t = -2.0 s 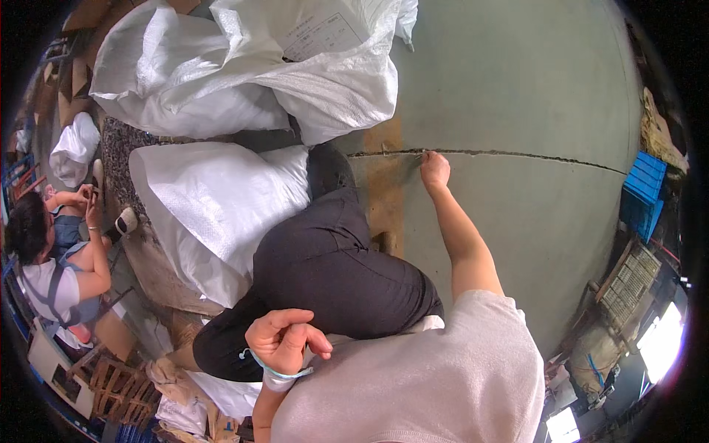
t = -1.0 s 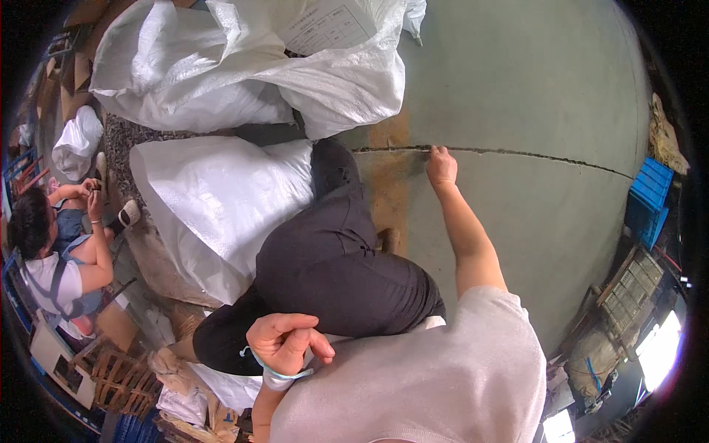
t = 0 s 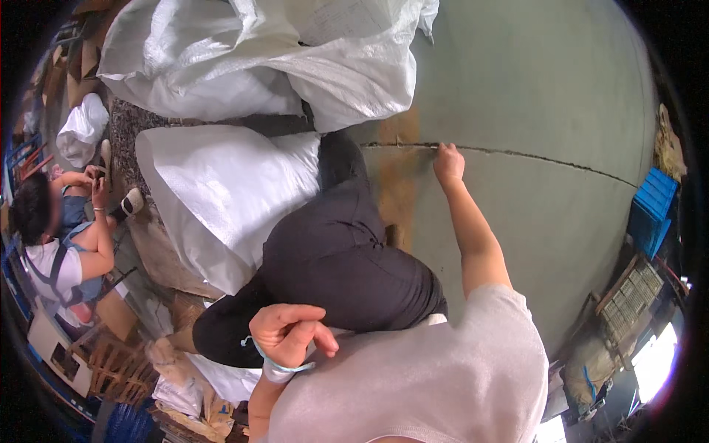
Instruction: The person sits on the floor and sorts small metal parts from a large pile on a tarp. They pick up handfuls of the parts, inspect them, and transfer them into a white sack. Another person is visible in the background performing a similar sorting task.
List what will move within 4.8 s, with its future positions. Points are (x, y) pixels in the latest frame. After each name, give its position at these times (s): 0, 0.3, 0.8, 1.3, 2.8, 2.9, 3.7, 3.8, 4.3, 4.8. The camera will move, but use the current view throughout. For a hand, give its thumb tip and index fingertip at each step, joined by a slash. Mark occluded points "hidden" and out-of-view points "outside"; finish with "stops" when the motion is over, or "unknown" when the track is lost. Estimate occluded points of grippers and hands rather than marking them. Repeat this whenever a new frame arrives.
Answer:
small metal T-bolt: hidden hidden (438, 155) hidden (437, 158) (438, 158) (433, 161) (429, 182) (293, 340) (287, 327)
left hand: (309, 320)/(320, 315) (306, 319)/(318, 315) (308, 320)/(321, 314) (314, 321)/(325, 313) (313, 319)/(325, 313) (314, 319)/(326, 313) (306, 303)/(315, 286) (308, 310)/(313, 288) (282, 350)/(280, 335) (274, 337)/(275, 324)
right hand: (442, 156)/(441, 153) (441, 156)/(440, 152) (442, 163)/(441, 159) (437, 155)/(437, 153) (445, 164)/(443, 161) (444, 163)/(443, 160) (441, 164)/(434, 166) (438, 188)/(428, 192) (304, 336)/(298, 341) (295, 321)/(289, 324)

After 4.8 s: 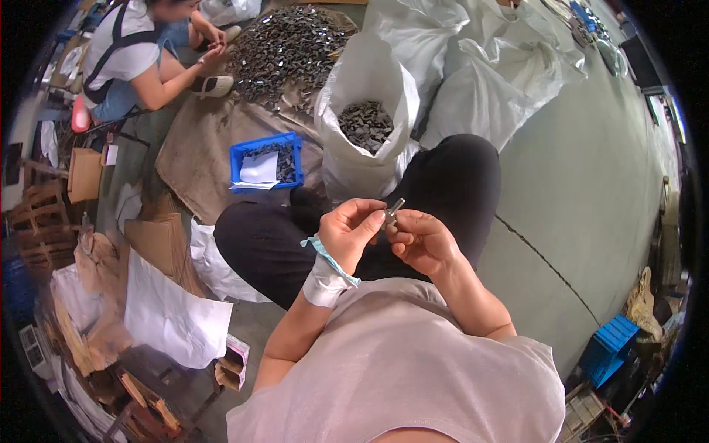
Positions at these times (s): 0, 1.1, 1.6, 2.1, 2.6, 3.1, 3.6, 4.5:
small metal T-bolt: (392, 214) (375, 209) (373, 206) hidden hidden hidden hidden hidden
left hand: (380, 212)/(383, 206) (357, 209)/(366, 200) (354, 207)/(362, 199) (315, 191)/(318, 179) (293, 118)/(295, 115) (336, 90)/(328, 71) (332, 94)/(325, 80) (314, 83)/(312, 82)
right hand: (402, 213)/(391, 215) (386, 205)/(376, 208) (386, 204)/(375, 206) (395, 107)/(388, 101) (429, 70)/(427, 63) (450, 83)/(445, 71) (448, 83)/(440, 72) (448, 85)/(436, 70)

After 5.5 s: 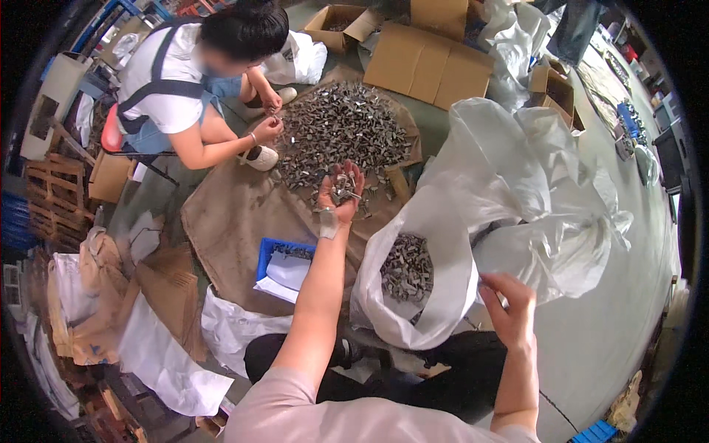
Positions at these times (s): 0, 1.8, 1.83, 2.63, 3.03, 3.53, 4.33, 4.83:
handful of metal T-bolts: (345, 187) (358, 394) (358, 393) (364, 391) (366, 390) (366, 389) (364, 399) (359, 409)
left hand: (323, 178)/(332, 167) (326, 372)/(380, 357) (327, 370)/(381, 355) (328, 370)/(379, 352) (316, 376)/(375, 351) (320, 374)/(378, 350) (325, 369)/(387, 366) (315, 384)/(384, 370)
right hand: (483, 291)/(484, 278) (367, 408)/(360, 403) (365, 408)/(357, 404) (364, 422)/(360, 417) (374, 409)/(380, 402) (363, 417)/(362, 413) (399, 384)/(403, 375) (381, 421)/(391, 415)

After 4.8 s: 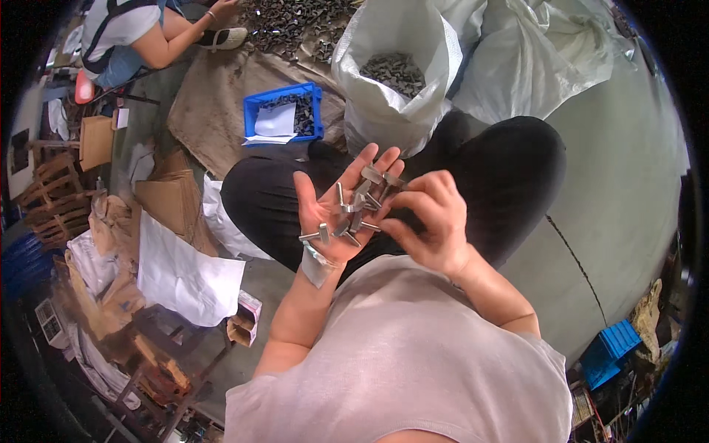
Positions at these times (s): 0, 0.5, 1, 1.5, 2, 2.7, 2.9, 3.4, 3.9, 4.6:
handful of metal T-bolts: (354, 207) (344, 217) (331, 220) (329, 222) (317, 227) (320, 224) (321, 225) (327, 226) (333, 226) (339, 233)
small metal T-bolt: hidden hidden (352, 197) (354, 199) (356, 195) (376, 150) (400, 59) hidden hidden hidden
small metal T-bolt: hidden hidden hidden hidden hidden (353, 197) (356, 197) (359, 193) (353, 205) (371, 214)
left hand: (288, 172)/(375, 147) (275, 186)/(360, 152) (266, 191)/(340, 154) (267, 192)/(340, 156) (254, 198)/(322, 159) (257, 199)/(325, 163) (258, 198)/(329, 163) unknown
right hand: (387, 223)/(397, 205) (372, 216)/(379, 206) (368, 210)/(370, 206) (369, 211)/(370, 206) (380, 187)/(370, 201) (398, 153)/(390, 160) (416, 81)/(422, 71) (370, 191)/(367, 180) (364, 209)/(368, 193) (379, 173)/(376, 176)

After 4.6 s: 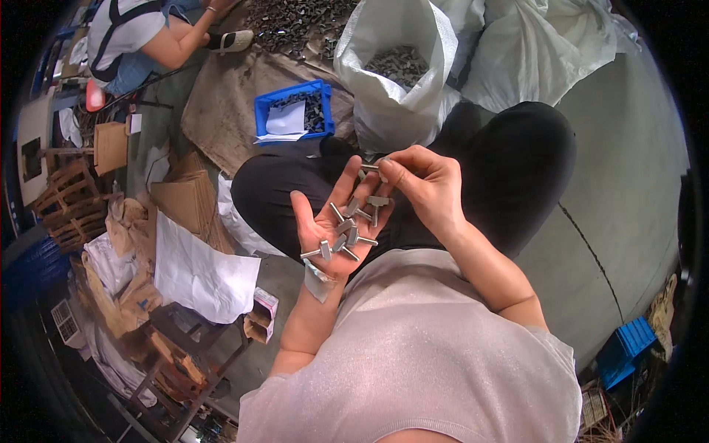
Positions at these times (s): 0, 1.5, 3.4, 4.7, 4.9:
handful of metal T-bolts: (347, 225) (328, 216) (325, 186) (309, 183) (306, 183)
small metal T-bolt: (378, 205) (358, 184) hidden hidden hidden
left hand: (288, 191)/(357, 160) (268, 198)/(329, 156) (263, 165)/(329, 127) (272, 184)/(323, 134) (262, 179)/(308, 130)
right hand: (383, 163)/(381, 167) (363, 190)/(360, 179) (349, 230)/(340, 211) (269, 207)/(302, 136) (299, 191)/(314, 127)

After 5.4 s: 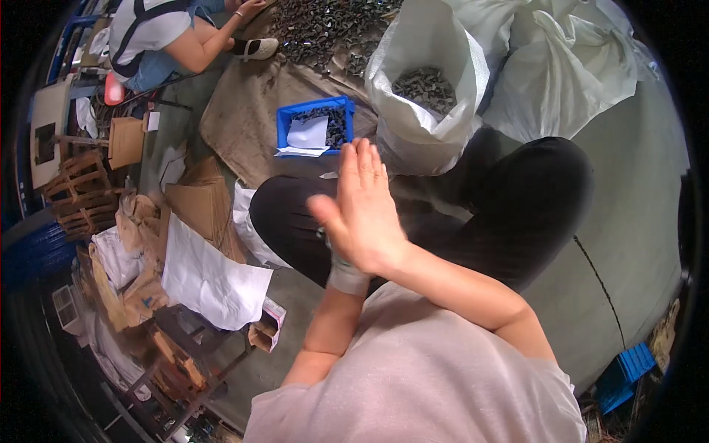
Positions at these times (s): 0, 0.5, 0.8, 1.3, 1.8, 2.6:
handful of metal T-bolts: (345, 191) (358, 174) (356, 180) (357, 184) (357, 189) (395, 136)
left hand: (293, 197)/(347, 151) (325, 175)/(306, 124) (295, 219)/(297, 145) (345, 217)/(314, 193) (344, 221)/(336, 216) (207, 275)/(209, 211)
right hand: (318, 200)/(362, 144) (396, 122)/(325, 124) (401, 124)/(323, 126) unknown

